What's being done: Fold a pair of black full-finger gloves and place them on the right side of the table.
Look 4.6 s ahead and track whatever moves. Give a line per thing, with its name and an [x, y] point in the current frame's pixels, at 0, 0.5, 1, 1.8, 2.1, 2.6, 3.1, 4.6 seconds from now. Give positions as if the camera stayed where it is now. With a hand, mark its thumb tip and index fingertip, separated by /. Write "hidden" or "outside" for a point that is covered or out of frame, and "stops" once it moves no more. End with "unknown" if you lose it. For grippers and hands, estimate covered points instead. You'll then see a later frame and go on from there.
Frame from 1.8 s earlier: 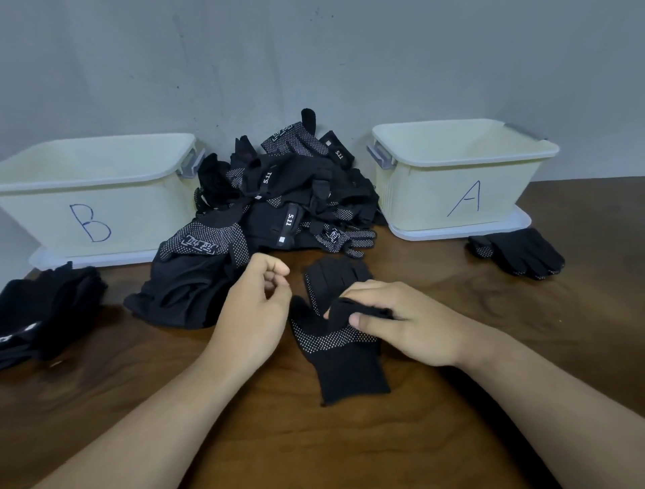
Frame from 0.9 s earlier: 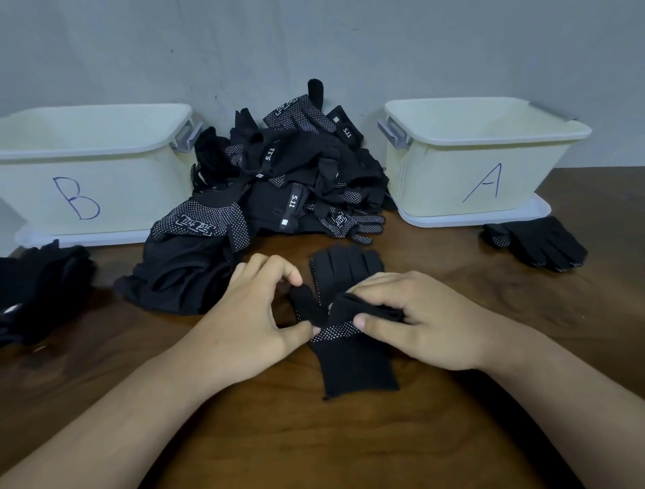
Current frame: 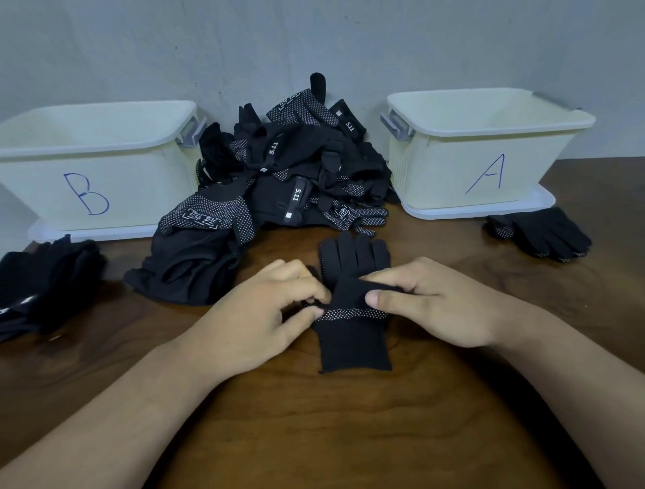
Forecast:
black dotted full-finger glove: [353, 282] [348, 293] [347, 300] [352, 301] [354, 301] stops
left hand: [319, 312]/[330, 305] [306, 316]/[311, 315] [292, 299]/[306, 298] [342, 373]/[337, 351] [332, 350]/[329, 352] [326, 349]/[321, 344] [347, 341]/[327, 358] [402, 300]/[374, 238]
right hand: [367, 293]/[360, 308] [356, 318]/[341, 312] [358, 292]/[341, 303] [386, 304]/[382, 300] [391, 358]/[389, 327] [397, 372]/[369, 353] [383, 311]/[397, 325] [390, 276]/[382, 234]

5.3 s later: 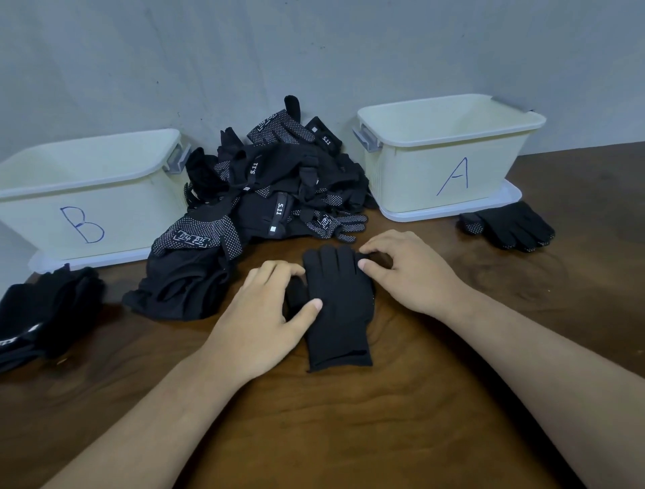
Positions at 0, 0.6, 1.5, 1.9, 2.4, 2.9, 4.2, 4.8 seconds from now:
black dotted full-finger glove: [339, 313] [339, 313] [331, 311] [332, 301] [332, 282] [333, 283] [334, 272] [347, 256]
black dotted full-finger glove: [338, 305] [338, 305] [332, 305] [334, 297] [334, 278] [334, 278] [335, 270] [347, 256]
left hand: [318, 300]/[307, 271] [320, 298]/[313, 263] [305, 303]/[317, 304] [308, 335]/[331, 304] [319, 287]/[310, 305] [316, 284]/[312, 265] [301, 260]/[311, 247] [300, 257]/[314, 242]
right hand: [363, 261]/[360, 251] [363, 255]/[364, 253] [351, 359]/[352, 336] [353, 325]/[357, 315] [347, 301]/[340, 266] [344, 277]/[341, 273] [343, 272]/[340, 259] [365, 248]/[361, 221]

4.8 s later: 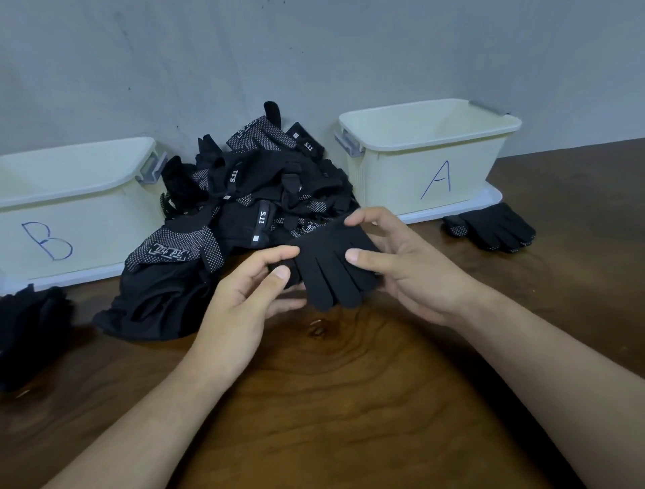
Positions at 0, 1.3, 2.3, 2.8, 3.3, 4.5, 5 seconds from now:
black dotted full-finger glove: [333, 265] [482, 225] [490, 221] [496, 221] stops
black dotted full-finger glove: [333, 265] [483, 223] [490, 221] [496, 221] stops
black dotted full-finger glove: [176, 248] [176, 248] [176, 248] [176, 248] [166, 247] [313, 324] [310, 322]
left hand: [284, 269]/[298, 252] [459, 199]/[472, 207] [407, 240]/[413, 253] [234, 280]/[244, 285] [192, 252]/[208, 263] [269, 297]/[280, 275] [286, 312]/[298, 306]
right hand: [350, 256]/[345, 229] [521, 206]/[517, 196] [470, 234]/[461, 221] [274, 255]/[265, 240] [196, 234]/[192, 225] [338, 271]/[328, 256] [329, 320]/[311, 284]

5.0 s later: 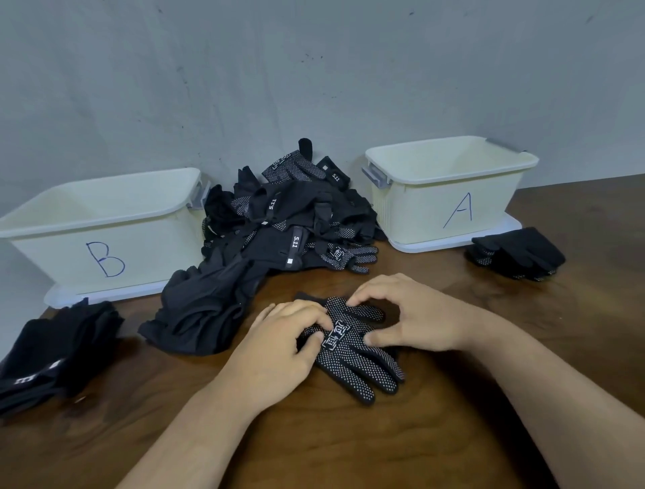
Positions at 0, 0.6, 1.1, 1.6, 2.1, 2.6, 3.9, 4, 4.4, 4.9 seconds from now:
black dotted full-finger glove: [343, 341] [329, 330] [324, 339] [330, 344] [324, 336] [332, 336] [334, 329] stops
black dotted full-finger glove: [343, 254] [343, 254] [350, 255] [378, 280] [381, 267] [366, 258] [202, 277] stops
black dotted full-finger glove: [293, 167] [293, 167] [293, 167] [293, 167] [293, 167] [293, 167] [293, 167] [288, 168] [283, 170] [290, 131]
left hand: [322, 330]/[334, 324] [307, 323]/[317, 315] [298, 323]/[300, 339] [310, 339]/[323, 345] [306, 329]/[320, 330] [320, 324]/[336, 314] [327, 319]/[331, 300] [331, 321]/[333, 304] stops
right hand: [363, 340]/[345, 304] [363, 292]/[353, 280] [357, 268]/[350, 266] [397, 268]/[432, 286] [377, 283]/[367, 271] [354, 238]/[344, 229] [315, 165]/[313, 156] [313, 168]/[305, 153] [298, 176]/[293, 177] [291, 113]/[289, 93]

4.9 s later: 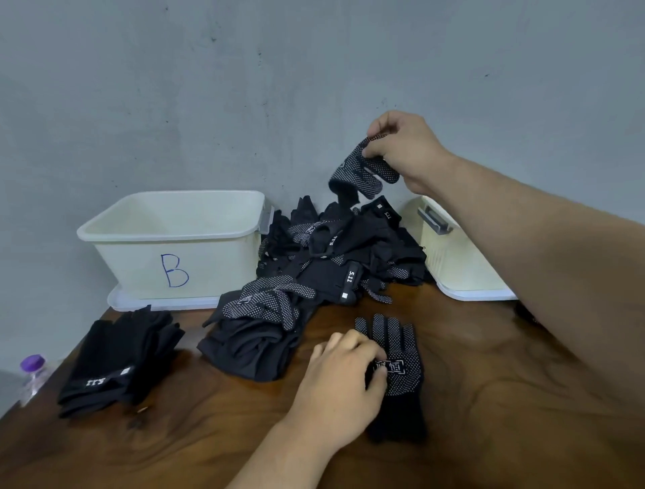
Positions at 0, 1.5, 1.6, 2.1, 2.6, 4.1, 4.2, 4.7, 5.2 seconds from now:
black dotted full-finger glove: [361, 171] [362, 168] [369, 195] hidden hidden hidden hidden hidden hidden
black dotted full-finger glove: [307, 231] [307, 231] [307, 231] [308, 230] [331, 185] [326, 208] stops
black fingerless 5.11 glove: [353, 234] [353, 234] [353, 234] [353, 234] [353, 234] [311, 262] [310, 268] stops
black dotted full-finger glove: hidden hidden hidden hidden hidden hidden [363, 254] [371, 188] [346, 175]
right hand: [367, 157]/[371, 140] [362, 123]/[356, 144] [356, 164]/[355, 173] [329, 221]/[337, 225] [357, 164]/[350, 154] [362, 261]/[351, 253] [361, 265]/[352, 252] [389, 146]/[368, 152] [370, 156]/[358, 127]

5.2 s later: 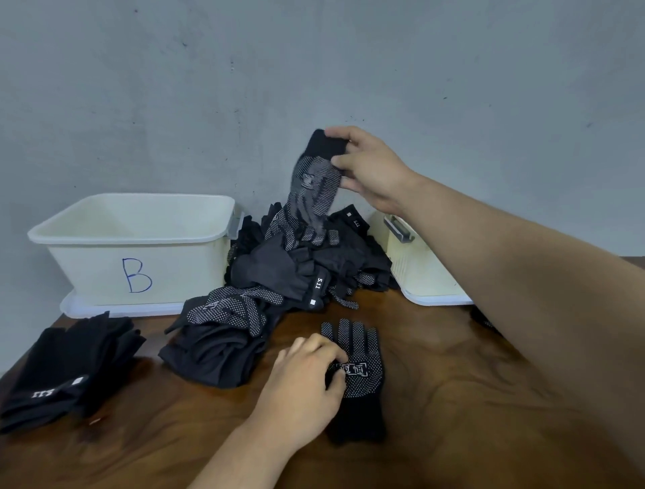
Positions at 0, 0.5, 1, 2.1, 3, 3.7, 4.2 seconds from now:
black dotted full-finger glove: [315, 184] [275, 241] stops
black dotted full-finger glove: hidden hidden [356, 207] [388, 284] [372, 292] [370, 279] [380, 350]
left hand: [347, 364]/[350, 352] [347, 364]/[350, 354] [347, 364]/[351, 354] [359, 344]/[353, 330] [311, 309]/[324, 330] [334, 337]/[337, 345] [318, 329]/[324, 335]
right hand: [338, 167]/[327, 139] [380, 245]/[365, 243] [370, 189]/[373, 198] [365, 235]/[374, 239] [380, 273]/[370, 258] [386, 264]/[373, 250] [401, 342]/[383, 331]

